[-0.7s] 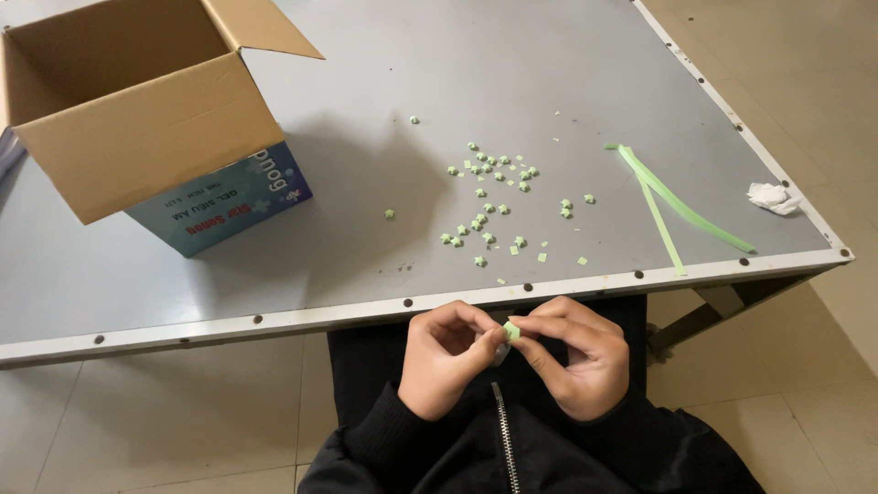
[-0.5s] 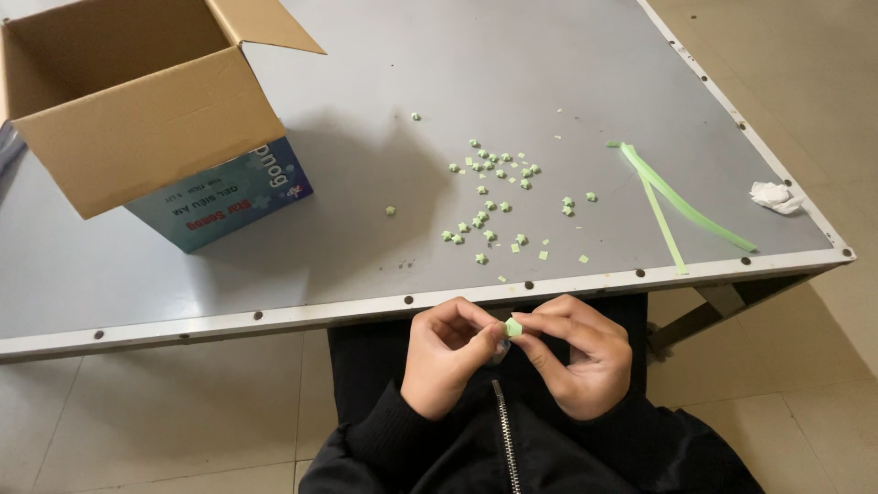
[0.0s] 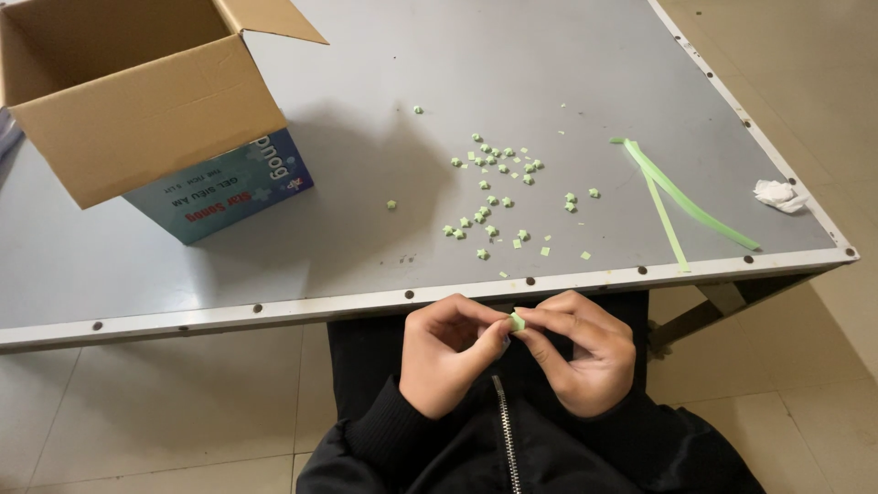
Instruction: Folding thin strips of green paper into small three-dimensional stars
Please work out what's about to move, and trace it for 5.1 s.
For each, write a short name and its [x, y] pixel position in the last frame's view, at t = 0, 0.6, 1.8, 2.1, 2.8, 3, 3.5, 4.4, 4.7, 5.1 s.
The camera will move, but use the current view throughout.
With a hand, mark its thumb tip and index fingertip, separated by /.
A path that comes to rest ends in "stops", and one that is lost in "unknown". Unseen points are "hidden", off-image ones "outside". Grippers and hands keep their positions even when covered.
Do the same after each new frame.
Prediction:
left hand: [510, 323]/[505, 327] [513, 328]/[506, 321] [507, 326]/[515, 323] [497, 315]/[501, 326] [499, 321]/[503, 333] [500, 322]/[500, 310] [489, 320]/[496, 324] [492, 318]/[496, 329] [499, 322]/[501, 328] [507, 329]/[508, 333]
right hand: [517, 325]/[518, 311] [514, 328]/[513, 316] [519, 318]/[518, 316] [507, 329]/[511, 313] [513, 322]/[517, 311] [516, 325]/[518, 310] [510, 330]/[511, 316] [510, 339]/[509, 315] [516, 349]/[517, 326] [514, 347]/[516, 324]

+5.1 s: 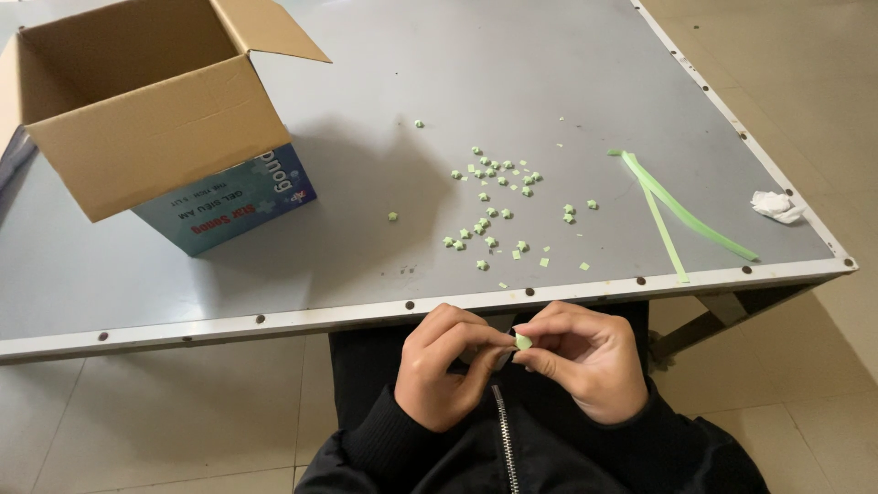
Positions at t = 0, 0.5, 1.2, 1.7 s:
small green folded paper star: [523, 342] [518, 343] [521, 349] [528, 360]
right hand: [514, 357]/[516, 334] [507, 358]/[511, 337] [508, 367]/[522, 344] [517, 377]/[527, 350]

